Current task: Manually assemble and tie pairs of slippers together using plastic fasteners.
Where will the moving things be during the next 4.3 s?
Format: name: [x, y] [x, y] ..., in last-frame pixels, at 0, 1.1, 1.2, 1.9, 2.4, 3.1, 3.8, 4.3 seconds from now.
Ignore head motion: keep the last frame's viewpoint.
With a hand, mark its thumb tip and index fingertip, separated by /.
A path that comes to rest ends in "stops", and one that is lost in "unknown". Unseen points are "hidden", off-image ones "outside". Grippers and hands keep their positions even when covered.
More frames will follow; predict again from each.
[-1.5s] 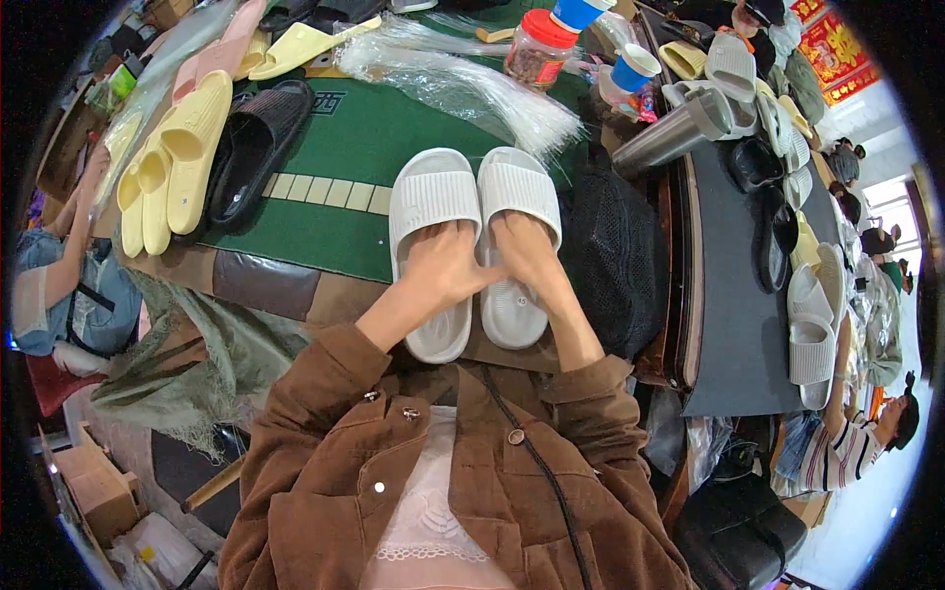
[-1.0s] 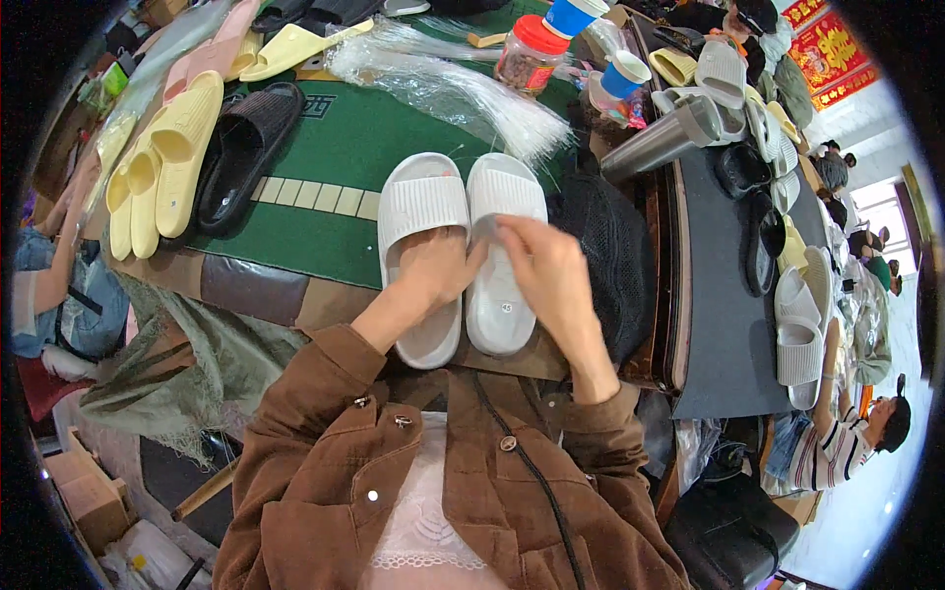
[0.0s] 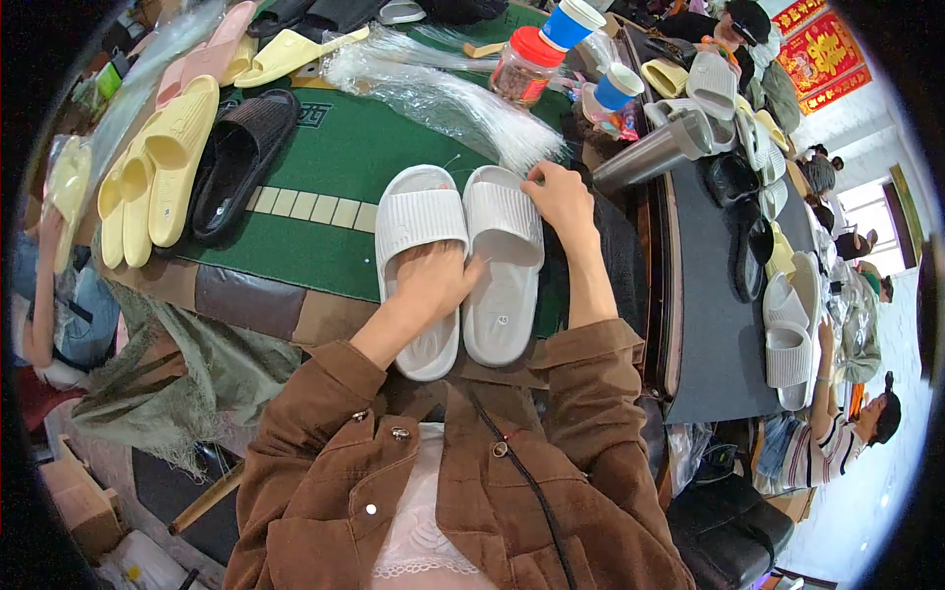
thin clear plastic fastener: [456, 158] [460, 156] [462, 153] [469, 151] [467, 157] [463, 157] [479, 160] [473, 162]
left hand: [483, 258]/[452, 243] [477, 275]/[454, 247] [475, 280]/[456, 247] [464, 156]/[464, 147] [457, 155]/[456, 155] [459, 161]/[457, 159] stops
right hand: [532, 182]/[540, 179] [477, 154]/[472, 151] [481, 150]/[478, 148] [479, 158]/[479, 150] [480, 156]/[483, 143] [472, 162]/[468, 152] [499, 150]/[498, 147] [506, 144]/[503, 131]

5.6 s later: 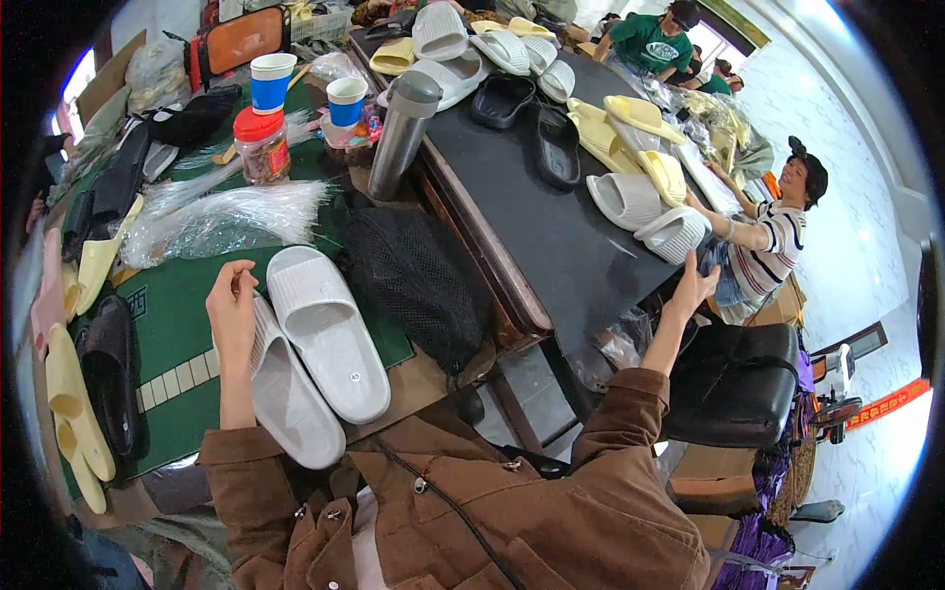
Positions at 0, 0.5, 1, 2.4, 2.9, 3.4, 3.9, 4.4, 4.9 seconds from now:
light gray ribbed slipper: [286, 383] [286, 383] [286, 383] [266, 372] [211, 378] [97, 410] [59, 414] [55, 424] [55, 424]
light gray ribbed slipper: [326, 332] [326, 332] [326, 332] [326, 332] [283, 352] [143, 377] [94, 374] [85, 388] [84, 397]
light gray ribbed slipper: [675, 233] [665, 233] [595, 182] [528, 290] [526, 293] [533, 297] [533, 290] [404, 303] [240, 349]
light gray ribbed slipper: [625, 199] [625, 199] [625, 199] [568, 212] [567, 214] [569, 213] [567, 208] [495, 168] [293, 299]
left hand: [242, 274]/[248, 265] [243, 276]/[248, 269] [242, 276]/[248, 269] [325, 382]/[307, 345] [270, 362]/[257, 341] [126, 393]/[122, 375] [76, 382]/[68, 368] [89, 399]/[74, 384] [204, 400]/[200, 372]
right hand: [694, 252]/[712, 259] [661, 246]/[659, 243] [639, 184]/[628, 178] [592, 260]/[583, 237] [586, 262]/[580, 233] [589, 263]/[584, 237] [588, 257]/[581, 232] [512, 259]/[516, 208] [256, 306]/[259, 288]

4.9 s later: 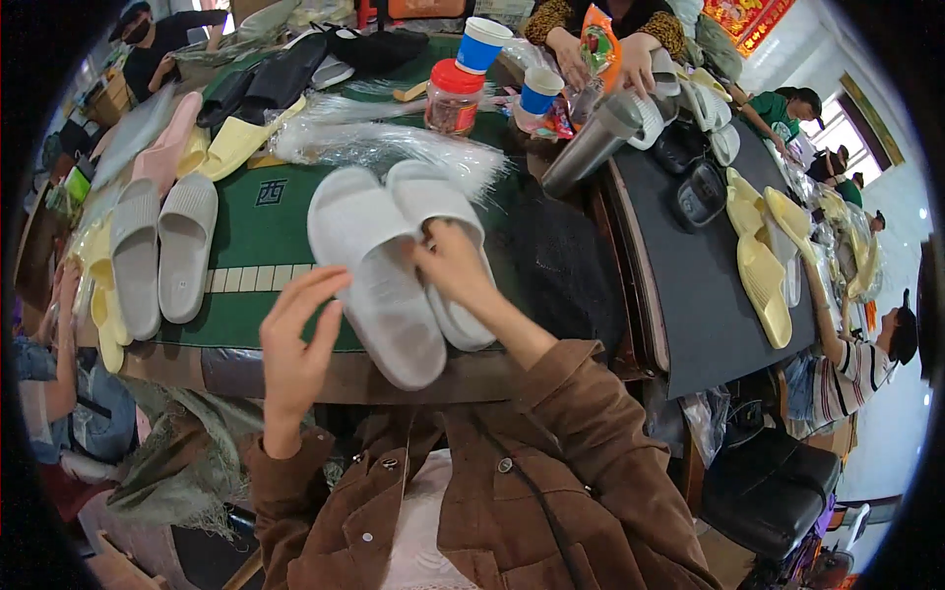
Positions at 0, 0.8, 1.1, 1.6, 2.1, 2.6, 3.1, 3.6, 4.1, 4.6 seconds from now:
light gray ribbed slipper: [375, 274] [370, 286] [377, 300] [378, 318] stops
light gray ribbed slipper: [444, 251] [441, 259] [455, 287] [460, 307] [469, 304] [474, 304] [465, 304] stops
thin clear plastic fastener: hidden [497, 228] [496, 226] [471, 237] [475, 238] [481, 241] [489, 244] [528, 292] [531, 363] [445, 347]
left hand: [333, 306]/[342, 279] [423, 227]/[407, 186] [441, 269]/[435, 231] [445, 294]/[440, 254] [454, 288]/[451, 251] [464, 290]/[475, 254] [485, 289]/[485, 250] [476, 327]/[488, 312] [408, 394]/[415, 377] [414, 335]/[392, 296]
right hand: [408, 242]/[415, 227] [577, 163]/[562, 137] [559, 166]/[530, 150] [490, 185]/[482, 182] [461, 193]/[461, 193] [480, 183]/[475, 179] [494, 243]/[476, 223] [575, 290]/[551, 269] [645, 282]/[632, 258] [483, 352]/[482, 339]

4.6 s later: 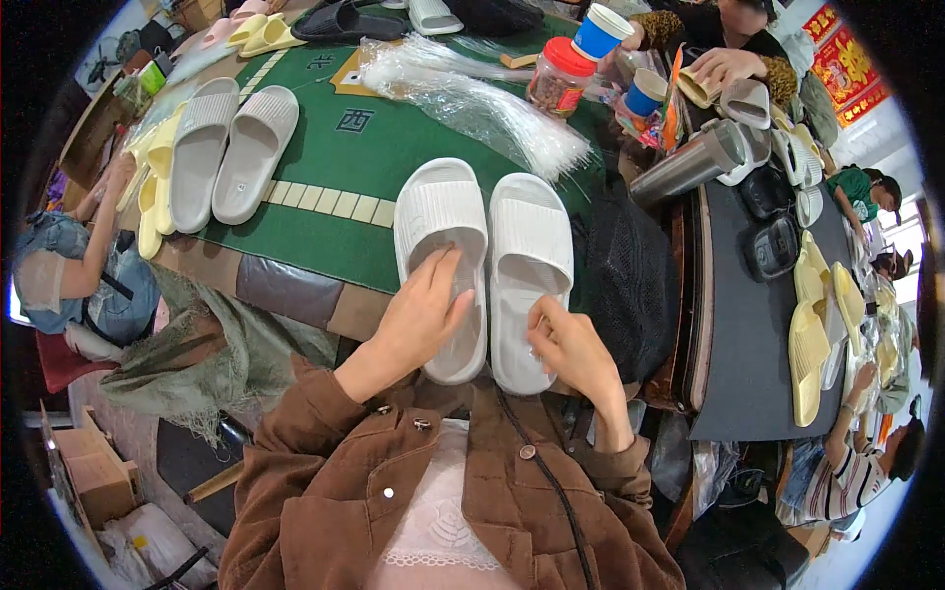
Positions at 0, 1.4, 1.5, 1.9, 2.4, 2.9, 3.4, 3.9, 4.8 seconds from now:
thin clear plastic fastener: [495, 317] hidden hidden hidden hidden [475, 155] [500, 166] [514, 156] [511, 156]
left hand: [467, 296]/[456, 251] [506, 275]/[473, 217] [509, 283]/[474, 221] [504, 275]/[467, 235] [503, 270]/[475, 250] [508, 267]/[476, 248] [508, 286]/[489, 246] [512, 164]/[517, 154] [506, 163]/[504, 163]
right hand: [530, 334]/[532, 320] [505, 239]/[498, 252] [508, 237]/[500, 249] [504, 243]/[500, 253] [543, 203]/[543, 194] [473, 144]/[477, 151] [503, 147]/[498, 166] [523, 151]/[514, 156] [525, 156]/[515, 150]

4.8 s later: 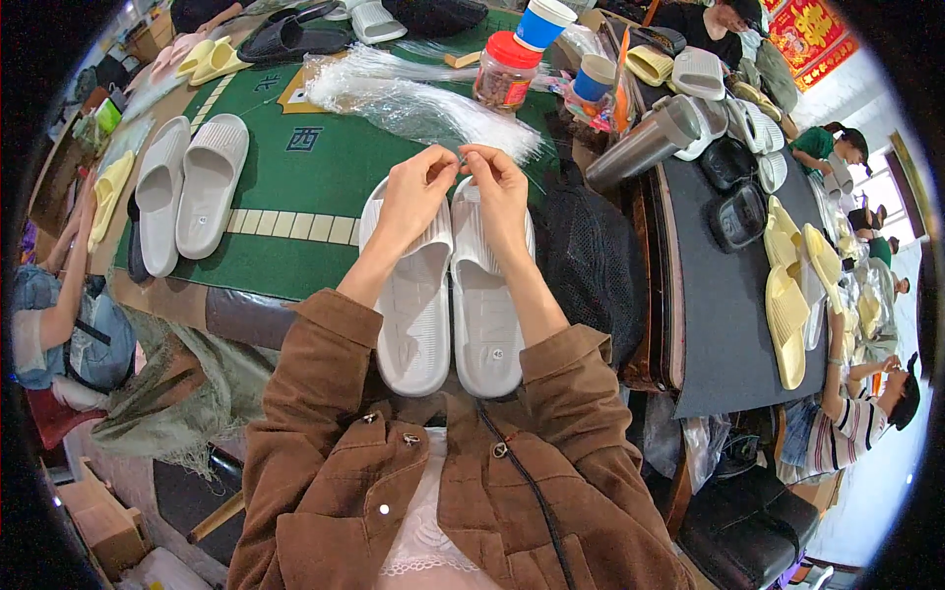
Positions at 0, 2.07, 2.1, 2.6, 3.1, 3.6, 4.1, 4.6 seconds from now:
light gray ribbed slipper: [160, 193] [160, 193] [160, 193] [160, 193] [160, 193] [160, 193] [411, 277] [405, 263]
light gray ribbed slipper: [211, 184] [211, 184] [211, 184] [211, 184] [211, 184] [211, 184] [211, 184] [492, 276]
light gray ribbed slipper: [409, 288] [409, 288] [409, 288] [409, 288] [409, 288] [409, 288] [411, 277] [409, 263]
yellow ribbed slipper: [787, 324] [769, 297] [767, 298] [702, 343] [708, 339] [708, 339] [703, 337] [713, 328]
yellow ribbed slipper: hidden hidden hidden [764, 328] [758, 313] [751, 300] [742, 304] [744, 295]
right hand: [473, 156]/[463, 151] [781, 319]/[777, 325] [778, 316]/[772, 323] [716, 351]/[719, 346] [753, 340]/[784, 327] [754, 325]/[759, 322] [728, 335]/[733, 328] [738, 331]/[738, 317]

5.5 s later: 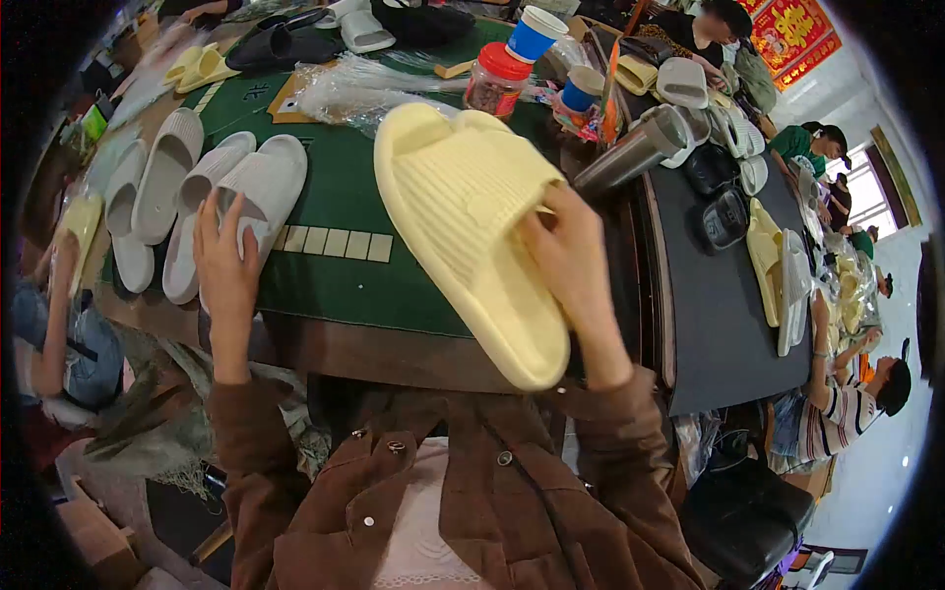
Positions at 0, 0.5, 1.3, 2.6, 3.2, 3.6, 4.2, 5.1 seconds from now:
yellow ribbed slipper: [470, 236] [401, 250] [409, 286] [405, 286] [399, 279] [405, 285] [407, 283] [412, 292]
yellow ribbed slipper: [495, 147] [471, 226] [484, 280] [481, 280] [481, 274] [482, 277] [481, 288] [481, 288]
thin clear plastic fastener: hidden [520, 187] hidden [488, 401] [451, 261] [434, 192] [435, 178] [449, 187]
left hand: [238, 231]/[236, 196] [377, 254]/[375, 205] [397, 279]/[408, 232] [408, 329]/[410, 338] [456, 309]/[415, 252] [469, 293]/[431, 258] [461, 270]/[433, 267] [464, 278]/[438, 271]
right hand: [517, 210]/[533, 217] [477, 217]/[473, 195] [525, 254]/[509, 235] [530, 311]/[519, 304] [465, 262]/[463, 252] [457, 256]/[457, 261] [472, 283]/[469, 257] [505, 200]/[504, 197]

